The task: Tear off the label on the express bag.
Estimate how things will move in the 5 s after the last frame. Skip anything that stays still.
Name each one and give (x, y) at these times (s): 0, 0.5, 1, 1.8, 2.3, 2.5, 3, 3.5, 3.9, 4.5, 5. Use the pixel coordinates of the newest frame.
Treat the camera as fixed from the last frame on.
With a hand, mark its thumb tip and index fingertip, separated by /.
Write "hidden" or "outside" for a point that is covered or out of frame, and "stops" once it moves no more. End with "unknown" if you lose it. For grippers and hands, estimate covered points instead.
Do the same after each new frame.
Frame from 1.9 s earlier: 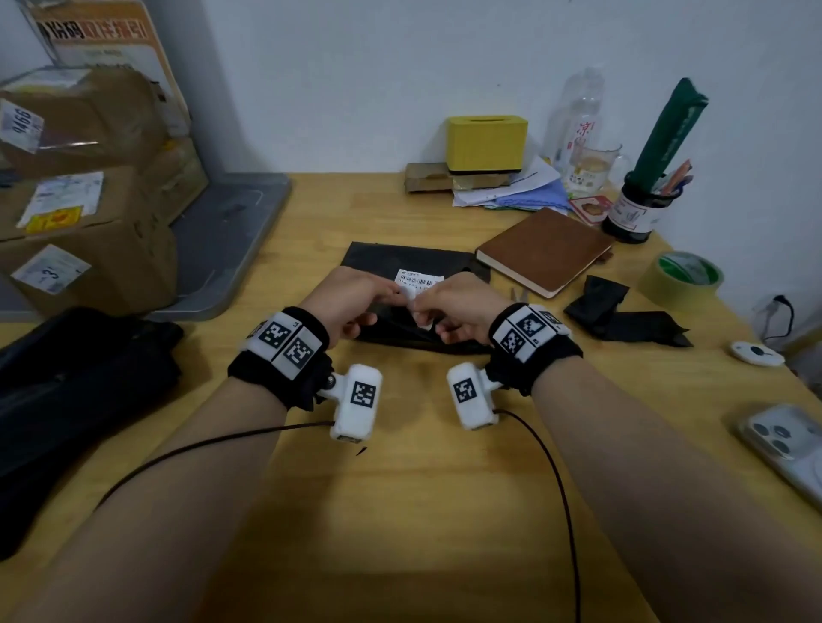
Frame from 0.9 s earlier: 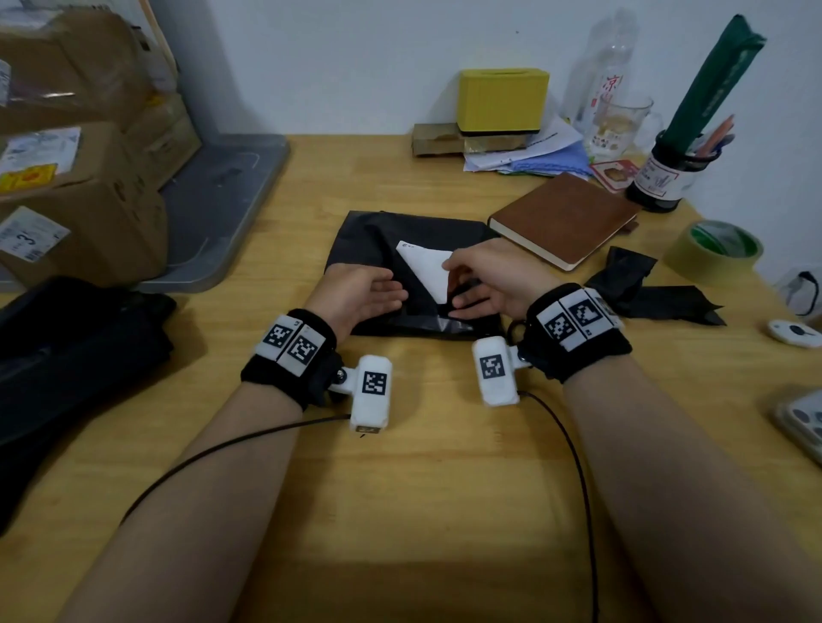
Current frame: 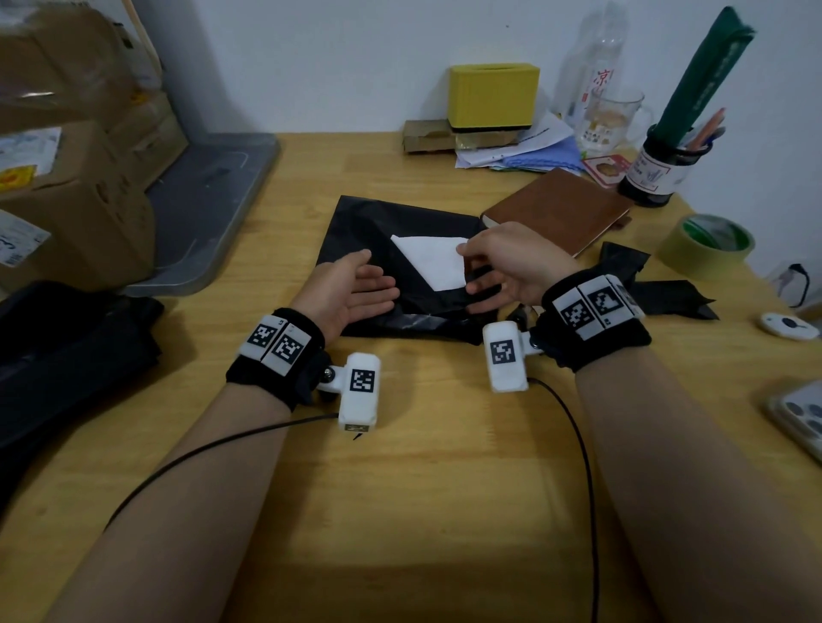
white shipping label: (434, 259) (440, 247) (450, 241) (460, 234) (472, 228) (477, 226) (497, 219) (493, 210) (423, 290) (407, 431) (433, 504)
cut-open black express bag: (402, 270) (407, 264) (410, 261) (411, 257) (411, 258) (411, 258) (411, 261) (415, 272) (417, 346) stops
left hand: (370, 252)/(385, 273) (354, 240)/(384, 273) (356, 241)/(385, 274) (363, 237)/(386, 274) (366, 241)/(386, 274) (365, 244)/(386, 274) (368, 250)/(383, 273) (383, 253)/(389, 264) (389, 212)/(428, 272) (411, 370)/(422, 368) (436, 428)/(434, 412)
right hand: (457, 253)/(460, 258) (468, 233)/(469, 238) (487, 221)/(483, 231) (503, 211)/(498, 219) (519, 206)/(511, 213) (522, 205)/(518, 209) (541, 201)/(536, 201) (519, 169)/(511, 177) (427, 254)/(428, 260) (462, 426)/(479, 444) (486, 548)/(504, 569)

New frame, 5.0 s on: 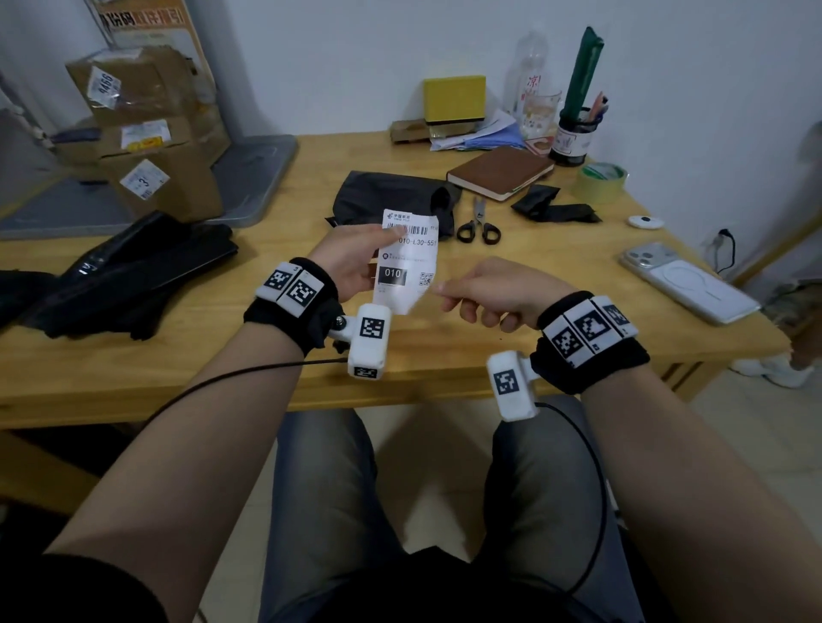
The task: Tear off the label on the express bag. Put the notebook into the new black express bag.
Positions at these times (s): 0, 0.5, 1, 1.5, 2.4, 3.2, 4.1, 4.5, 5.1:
white shipping label: (406, 261) (422, 289) (429, 321) (430, 323) stops
cut-open black express bag: (393, 200) (393, 200) (393, 200) (393, 200) (393, 200) (400, 193) (544, 163) (564, 174) (554, 180)
left hand: (407, 232)/(408, 237) (414, 257)/(413, 261) (414, 302)/(402, 286) (412, 273)/(394, 273) (406, 288)/(408, 311) (365, 202)/(362, 203) (502, 150)/(502, 168) (476, 160)/(475, 170) (317, 204)/(325, 218)
right hand: (434, 284)/(448, 311) (445, 324)/(450, 339) (454, 349)/(465, 360) (452, 275)/(460, 301) (438, 292)/(444, 319) (425, 193)/(422, 204) (566, 161)/(585, 149) (523, 159)/(510, 156) (404, 179)/(396, 188)

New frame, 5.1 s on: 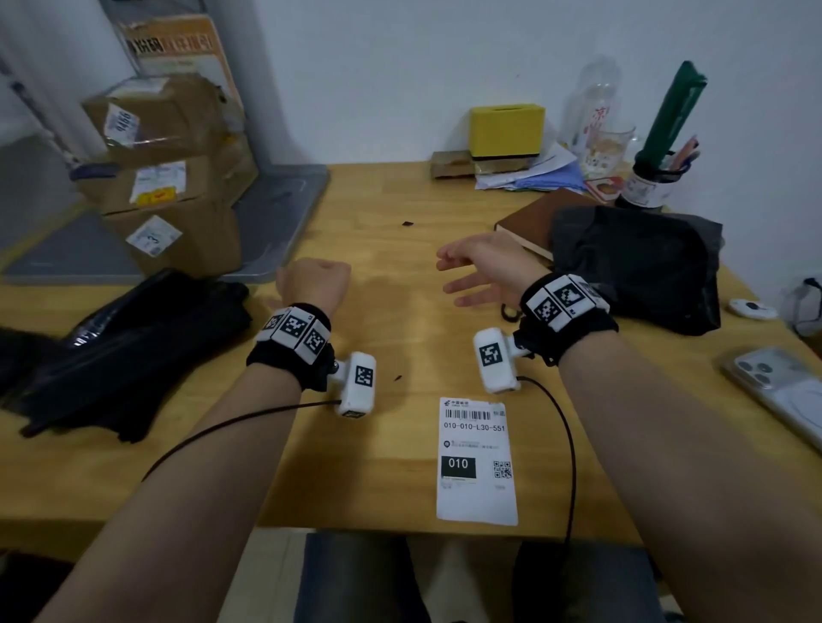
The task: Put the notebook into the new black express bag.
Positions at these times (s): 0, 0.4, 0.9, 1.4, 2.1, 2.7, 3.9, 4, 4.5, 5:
new black express bag: hidden (233, 315) (320, 298) (410, 305) (413, 315) (460, 244) (465, 198) (467, 198) (450, 285) (442, 178)
left hand: (342, 271)/(351, 284) (316, 305)/(287, 306) (452, 299)/(434, 301) (433, 306)/(432, 308) (411, 312)/(411, 317) (435, 221)/(433, 225) (428, 168)/(431, 168) (438, 169)/(441, 169) (429, 267)/(429, 268) (408, 181)/(412, 176)
right hand: (448, 251)/(437, 259) (428, 258)/(422, 266) (439, 261)/(430, 269) (461, 302)/(485, 309) (442, 312)/(473, 308) (466, 205)/(475, 211) (472, 248)/(488, 251) (483, 217)/(518, 212) (488, 257)/(496, 254) (508, 193)/(504, 161)

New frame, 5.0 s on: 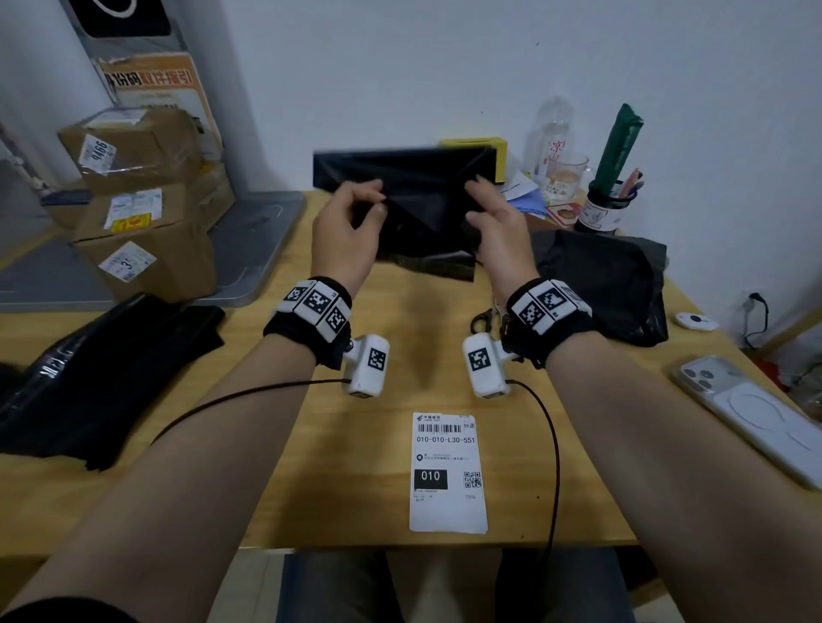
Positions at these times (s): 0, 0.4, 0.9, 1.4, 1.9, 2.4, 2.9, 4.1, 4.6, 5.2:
new black express bag: (414, 206) (413, 285) (410, 297) (420, 304) (437, 302) (437, 302) (437, 302) (437, 302) (432, 305) (419, 301)
brown notebook: (539, 225) (539, 225) (539, 225) (539, 225) (539, 225) (545, 195) (552, 183) (488, 203) (509, 219) (536, 274)
left hand: (380, 208)/(383, 204) (387, 277)/(388, 278) (391, 294)/(382, 286) (409, 296)/(409, 297) (470, 228)/(476, 234) (483, 243)/(477, 244) (489, 236)/(488, 242) (425, 261)/(430, 274) (423, 293)/(421, 292) (406, 294)/(408, 294)
right hand: (473, 219)/(468, 190) (446, 270)/(450, 277) (466, 279)/(467, 281) (493, 293)/(486, 296) (536, 221)/(529, 224) (528, 249)/(542, 261) (527, 246)/(547, 255) (492, 236)/(482, 245) (514, 236)/(510, 243) (534, 263)/(532, 271)

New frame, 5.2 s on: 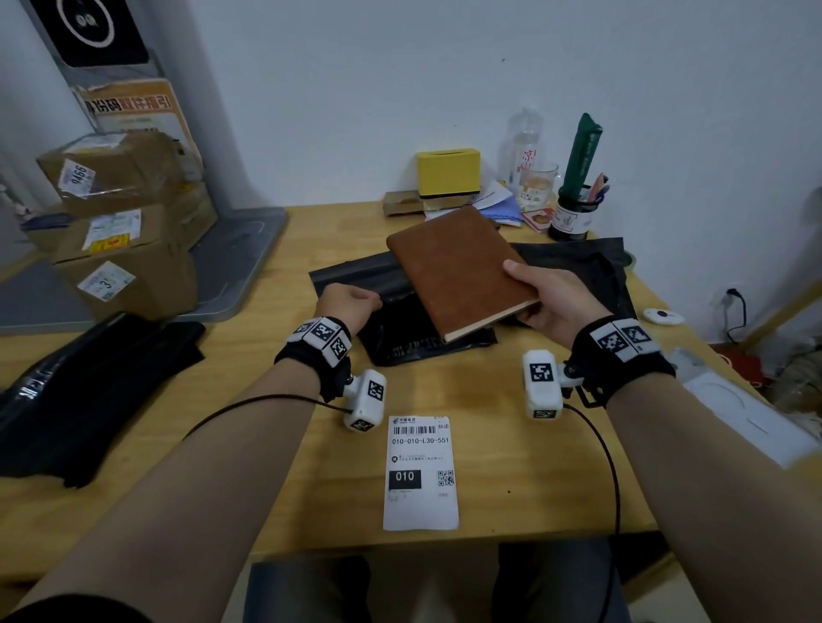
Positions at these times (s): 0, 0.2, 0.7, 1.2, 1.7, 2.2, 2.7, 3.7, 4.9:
new black express bag: (394, 308) (391, 312) (398, 293) (403, 292) (395, 295) (390, 299) (387, 306) (391, 296) (381, 294)
brown notebook: (461, 271) (464, 287) (482, 366) (473, 366) (472, 337) (464, 334) (452, 323) (419, 352) (388, 345)
left hand: (381, 301)/(384, 302) (380, 308)/(386, 312) (384, 305)/(393, 312) (402, 312)/(391, 305) (383, 306)/(390, 313) (394, 302)/(392, 305) (378, 302)/(381, 294) (398, 315)/(395, 310) (343, 330)/(328, 336)
right hand: (500, 267)/(500, 274) (512, 279)/(507, 288) (538, 335)/(530, 341) (527, 340)/(539, 358) (524, 325)/(531, 344) (505, 322)/(515, 338) (491, 313)/(497, 328) (451, 318)/(470, 328) (437, 335)/(446, 353)

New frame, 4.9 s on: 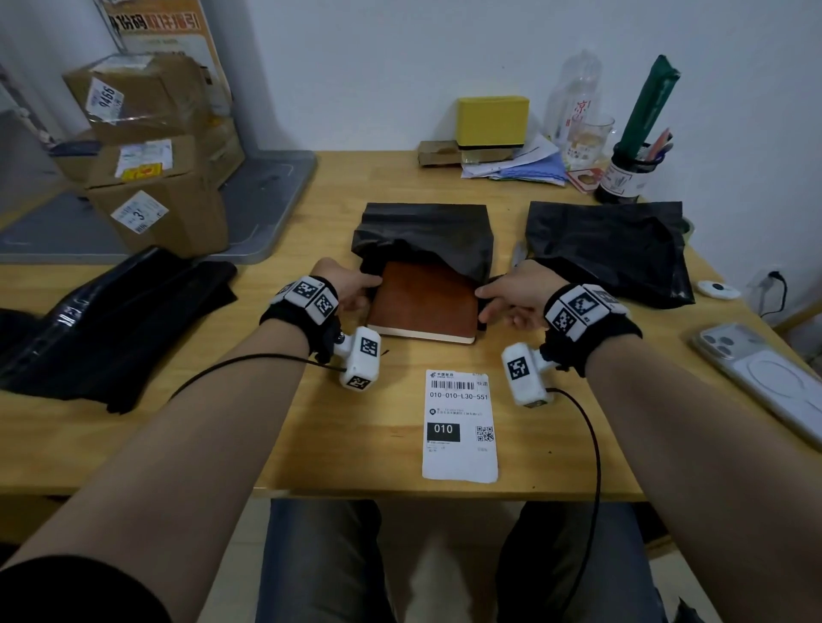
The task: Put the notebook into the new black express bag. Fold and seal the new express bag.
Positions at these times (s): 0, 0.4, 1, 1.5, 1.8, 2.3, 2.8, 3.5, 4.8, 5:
new black express bag: (423, 244) (418, 236) (429, 218) (432, 181) (438, 165) (446, 166) (438, 132) (423, 228) (412, 246) (410, 247)
brown notebook: (425, 298) (430, 290) (430, 206) hidden hidden hidden hidden hidden hidden hidden
left hand: (379, 280)/(363, 286) (377, 277)/(366, 287) (364, 216)/(366, 220) (367, 165)/(365, 169) (370, 132)/(369, 139) (360, 49)/(356, 53) (362, 111)/(352, 115) (365, 259)/(368, 261) (325, 304)/(323, 293) (320, 307)/(322, 292)
right hand: (478, 292)/(486, 310) (488, 272)/(494, 280) (500, 206)/(488, 212) (514, 149)/(499, 156) (524, 116)/(509, 116) (533, 47)/(532, 47) (517, 82)/(506, 99) (486, 221)/(479, 224) (377, 290)/(365, 288) (355, 302)/(345, 297)

